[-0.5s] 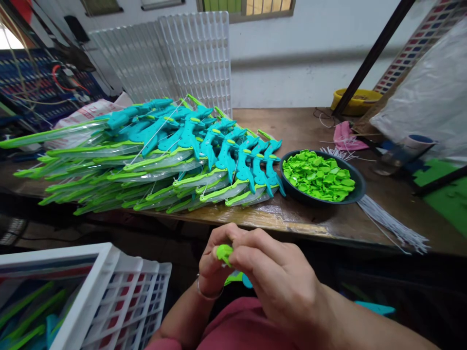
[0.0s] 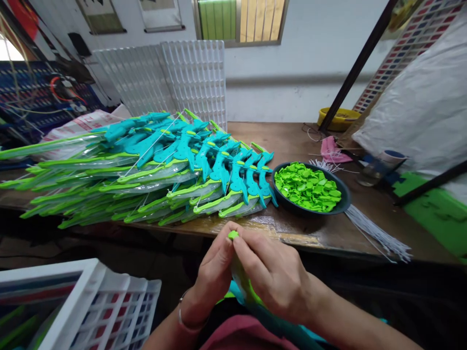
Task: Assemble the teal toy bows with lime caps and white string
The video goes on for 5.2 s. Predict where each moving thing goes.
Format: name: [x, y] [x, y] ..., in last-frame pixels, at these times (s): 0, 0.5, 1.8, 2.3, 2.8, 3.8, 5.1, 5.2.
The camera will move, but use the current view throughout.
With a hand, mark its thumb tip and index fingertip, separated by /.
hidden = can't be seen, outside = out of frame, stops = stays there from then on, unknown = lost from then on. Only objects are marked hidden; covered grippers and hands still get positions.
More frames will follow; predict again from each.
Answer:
teal and lime toy bow: [274, 321] [295, 322] [300, 323] [300, 323] [301, 327] [293, 328] [274, 322] [272, 322]
white string: [261, 280] [287, 279] [284, 285] [288, 287] [294, 293] [285, 281] [281, 287] [283, 287]
left hand: [230, 237]/[242, 242] [251, 243]/[260, 243] [262, 246]/[260, 252] [265, 244]/[263, 252] [267, 246]/[266, 253] [271, 247]/[267, 256] unknown
right hand: [242, 258]/[229, 240] [295, 213]/[289, 220] [280, 235]/[266, 231] [278, 256]/[272, 258] [270, 257]/[273, 264] [274, 255]/[278, 263] [278, 264]/[273, 256] [290, 279]/[281, 266]

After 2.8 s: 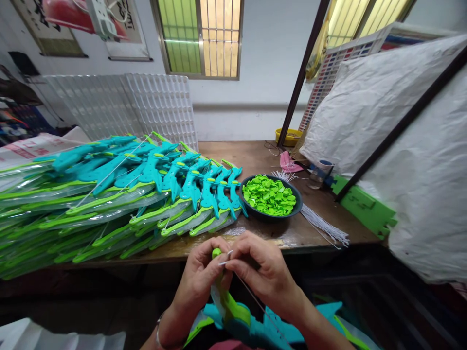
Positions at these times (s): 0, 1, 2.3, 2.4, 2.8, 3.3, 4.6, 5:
teal and lime toy bow: [270, 329] [262, 333] [235, 334] [233, 334] [259, 343] [262, 343] [254, 201] [217, 187]
white string: [248, 290] [241, 281] [205, 280] [211, 281] [238, 287] [242, 289] [249, 170] hidden
right hand: [226, 262]/[230, 268] [232, 260]/[236, 266] [236, 268]/[234, 262] [243, 277]/[239, 269] [249, 266]/[244, 269] [260, 264]/[255, 272] [247, 284]/[239, 286] [297, 284]/[294, 298]

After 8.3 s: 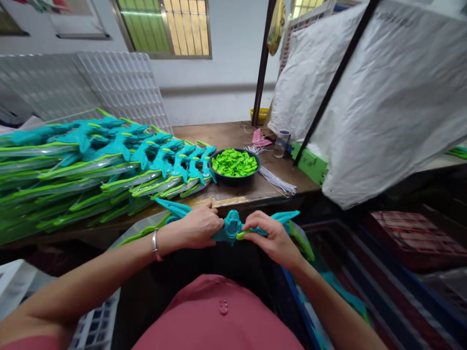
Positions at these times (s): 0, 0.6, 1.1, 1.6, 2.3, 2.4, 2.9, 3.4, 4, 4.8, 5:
teal and lime toy bow: [232, 226] [251, 241] [246, 270] [220, 296] [212, 243] [218, 232] [237, 197] [228, 189] [212, 188] [198, 171] [199, 190]
lime plastic cap: [241, 235] [259, 241] [258, 266] [243, 287] [234, 247] [238, 241] [248, 217] [237, 213] [220, 220] [211, 207] hidden
left hand: [214, 243]/[213, 235] [230, 227]/[238, 216] [251, 267]/[250, 254] [235, 289]/[239, 269] [226, 248]/[230, 236] [230, 242]/[234, 231] [241, 215]/[243, 211] [236, 213]/[231, 211] [217, 214]/[218, 211] [205, 200]/[211, 197] [197, 232]/[202, 222]
right hand: [245, 234]/[243, 233] [259, 241]/[261, 238] [259, 266]/[262, 261] [246, 282]/[246, 282] [239, 247]/[234, 242] [243, 241]/[237, 235] [249, 217]/[251, 200] [236, 212]/[240, 206] [236, 180]/[235, 183] [242, 162]/[243, 162] [231, 179]/[233, 180]

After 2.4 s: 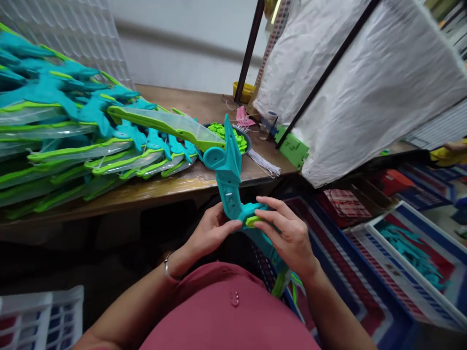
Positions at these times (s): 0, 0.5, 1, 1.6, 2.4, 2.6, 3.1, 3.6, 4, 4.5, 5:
teal and lime toy bow: [247, 214] [248, 192] [236, 190] [221, 196] [221, 181] [220, 206] [224, 216] [219, 212] [217, 216] [217, 219] [216, 211]
lime plastic cap: [252, 221] [253, 196] [240, 193] [223, 201] [219, 187] hidden hidden hidden hidden hidden hidden
lime plastic cap: hidden hidden hidden hidden hidden [229, 158] [230, 214] [224, 216] [221, 213] [219, 217] [217, 210]
left hand: [246, 222]/[243, 211] [248, 194]/[245, 190] [240, 193]/[230, 191] [220, 194]/[216, 191] [211, 178]/[214, 175] [208, 215]/[211, 203] [215, 219]/[219, 224] [209, 217]/[218, 212] [209, 230]/[212, 207] [209, 224]/[211, 211] [207, 217]/[211, 196]
right hand: [257, 221]/[252, 215] [253, 197]/[254, 179] [239, 192]/[241, 185] [231, 158]/[229, 161] [233, 139]/[233, 140] [231, 157]/[232, 157] [236, 216]/[235, 220] [230, 224]/[228, 224] [225, 231]/[220, 214] [216, 229]/[230, 226] [215, 227]/[228, 216]

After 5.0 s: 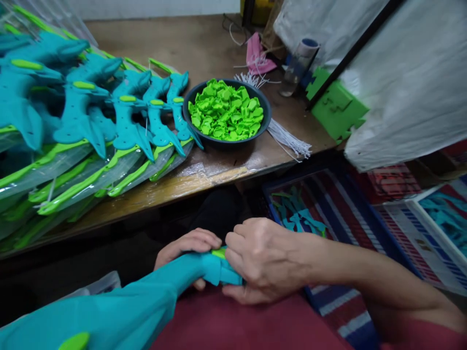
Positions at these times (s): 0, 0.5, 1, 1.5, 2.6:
teal and lime toy bow: [217, 267] [197, 235] [202, 229] [211, 240] [237, 246]
lime plastic cap: [220, 254] [198, 241] [204, 226] [213, 239] [240, 247]
left hand: [202, 294]/[208, 246] [183, 235]/[187, 217] [189, 220]/[201, 205] [197, 226]/[209, 218] [233, 235]/[243, 224]
right hand: [217, 293]/[236, 263] [274, 128]/[271, 130] unknown

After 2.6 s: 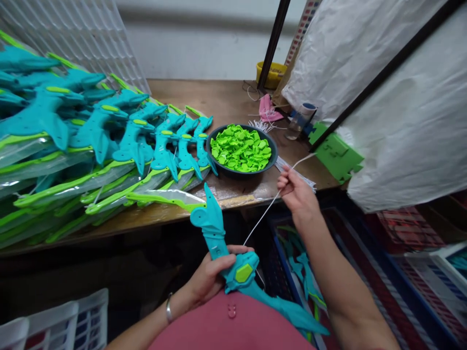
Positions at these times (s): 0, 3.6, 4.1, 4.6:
teal and lime toy bow: [241, 272] [224, 271] [223, 266] [223, 258]
lime plastic cap: [244, 273] [224, 279] hidden hidden
white string: [276, 197] [315, 223] [300, 221] [282, 219]
left hand: [237, 259]/[248, 250] [171, 240]/[160, 221] [116, 238]/[128, 234] [95, 245]/[135, 239]
right hand: [282, 165]/[284, 167] [323, 234]/[315, 229] unknown

